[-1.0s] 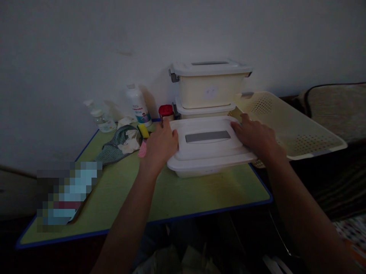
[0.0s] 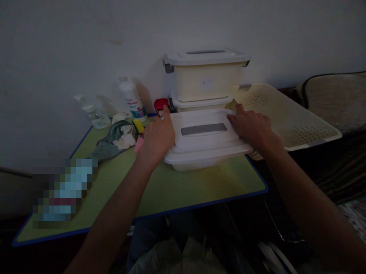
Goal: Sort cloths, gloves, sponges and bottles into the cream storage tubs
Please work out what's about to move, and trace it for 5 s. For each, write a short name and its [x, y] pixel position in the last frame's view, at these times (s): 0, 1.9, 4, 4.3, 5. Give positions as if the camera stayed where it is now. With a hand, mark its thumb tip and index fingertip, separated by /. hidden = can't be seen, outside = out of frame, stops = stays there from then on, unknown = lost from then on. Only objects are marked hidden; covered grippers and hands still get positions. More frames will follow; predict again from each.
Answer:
small cream tub with latched lid: [205, 142] [201, 129] [208, 141] stops
medium cream tub with lid: [202, 104] [202, 104] [203, 103] [203, 103] [210, 95]
large cream storage tub: [206, 81] [206, 81] [207, 81] [206, 81] [218, 56]
large white lid with grey handle: [206, 56] [206, 56] [207, 56] [207, 55] [221, 24]
right hand: [229, 116]/[236, 110] [231, 113]/[233, 110] [236, 86]/[227, 88] [222, 94]/[222, 88] [233, 79]/[236, 71]

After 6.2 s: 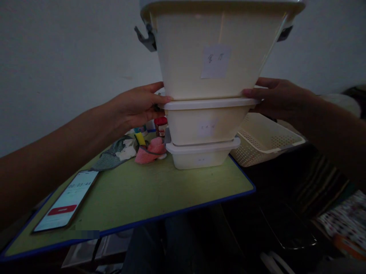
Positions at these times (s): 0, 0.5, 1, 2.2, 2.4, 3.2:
small cream tub with latched lid: [201, 155] [201, 155] [201, 155] [200, 140] [198, 138] [195, 128]
medium cream tub with lid: [207, 120] [208, 123] [208, 123] [203, 109] [201, 107] [198, 100]
large cream storage tub: [214, 50] [218, 54] [218, 57] [208, 59] [206, 61] [200, 62]
left hand: [172, 101]/[177, 80] [176, 104]/[179, 85] [184, 128]/[160, 92] [184, 118]/[168, 91] [184, 112]/[168, 91] [185, 108]/[169, 87]
right hand: [239, 93]/[236, 86] [239, 99]/[241, 89] [235, 113]/[240, 100] [224, 105]/[228, 94] [221, 104]/[225, 93] [213, 98]/[219, 90]

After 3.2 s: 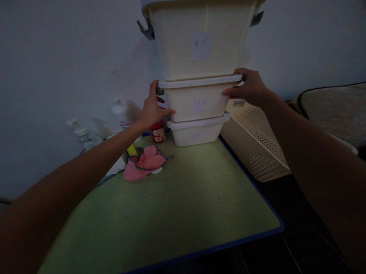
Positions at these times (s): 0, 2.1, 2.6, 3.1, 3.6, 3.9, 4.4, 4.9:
small cream tub with latched lid: [198, 132] [188, 129] stops
large cream storage tub: [200, 40] [213, 0] hidden [205, 151] [199, 178] [194, 179] [193, 168] [188, 162]
large white lid with grey handle: hidden hidden hidden [206, 93] [199, 146] [195, 149] [193, 140] [189, 131]
right hand: [220, 93]/[230, 81] [247, 6]/outside unknown

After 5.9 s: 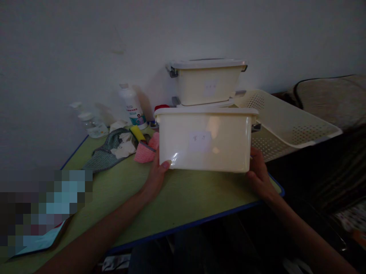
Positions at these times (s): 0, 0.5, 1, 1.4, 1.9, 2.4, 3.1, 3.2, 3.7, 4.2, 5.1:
large cream storage tub: [205, 141] [206, 141] [207, 142] [210, 149] [208, 160] [206, 159] [206, 157] stops
large white lid with grey handle: [206, 111] [208, 113] [207, 114] [209, 125] [208, 135] [207, 134] [208, 133] [208, 130] [226, 64] [218, 40] [210, 54]
right hand: [248, 171]/[241, 151] [293, 132]/[293, 127] [260, 113]/[243, 121] [265, 118]/[250, 119] [249, 136]/[246, 125] [248, 135]/[246, 125] [249, 134]/[248, 121] [250, 132]/[251, 118] [296, 49]/[305, 31] [260, 20]/[265, 27] unknown

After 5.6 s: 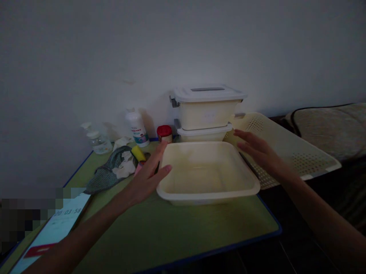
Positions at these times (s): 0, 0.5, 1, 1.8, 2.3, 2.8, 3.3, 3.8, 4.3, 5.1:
pink cloth with grey trim: [140, 167] [140, 167] [140, 167] [155, 171] [151, 181] [143, 164] [122, 174] [141, 170] [146, 175] [132, 185]
white rubber glove: [125, 165] [125, 165] [125, 165] [125, 165] [125, 165] [125, 165] [125, 165] [125, 165] [125, 165] [122, 173]
left hand: [169, 163]/[165, 139] [166, 169]/[160, 147] [156, 169]/[157, 157] [150, 183]/[156, 173] [145, 187]/[152, 184] [136, 175]/[140, 169] [115, 158]/[120, 166] [136, 169]/[133, 157] [136, 178]/[139, 170] [132, 167]/[135, 165]
right hand: [236, 142]/[233, 134] [236, 161]/[233, 147] unknown

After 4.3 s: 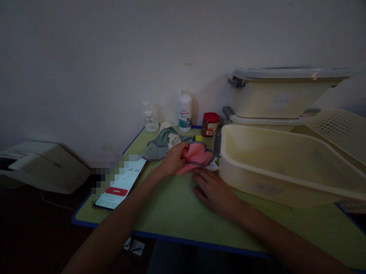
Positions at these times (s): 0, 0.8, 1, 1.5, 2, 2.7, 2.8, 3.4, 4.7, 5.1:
pink cloth with grey trim: [196, 157] [189, 161] [190, 171] [191, 168] [190, 172] [184, 175] [184, 174] [185, 176] hidden hidden
white rubber glove: [174, 140] [175, 147] [175, 150] [175, 156] [178, 152] [172, 136] [174, 137] [174, 137] hidden hidden
left hand: [185, 157]/[189, 150] [188, 144]/[188, 144] [196, 154]/[195, 150] [184, 146]/[179, 141] [175, 165]/[178, 165] [176, 148]/[179, 142] [178, 148]/[181, 143] [170, 190]/[170, 186] [97, 128]/[93, 124] [101, 165]/[106, 169]
right hand: [195, 189]/[192, 183] [200, 183]/[197, 164] [198, 187]/[191, 176] [199, 191]/[195, 190] [199, 195]/[194, 191] [195, 193]/[187, 186] [195, 193]/[185, 182] [201, 185]/[196, 185] [285, 137]/[281, 135] [293, 180]/[284, 182]

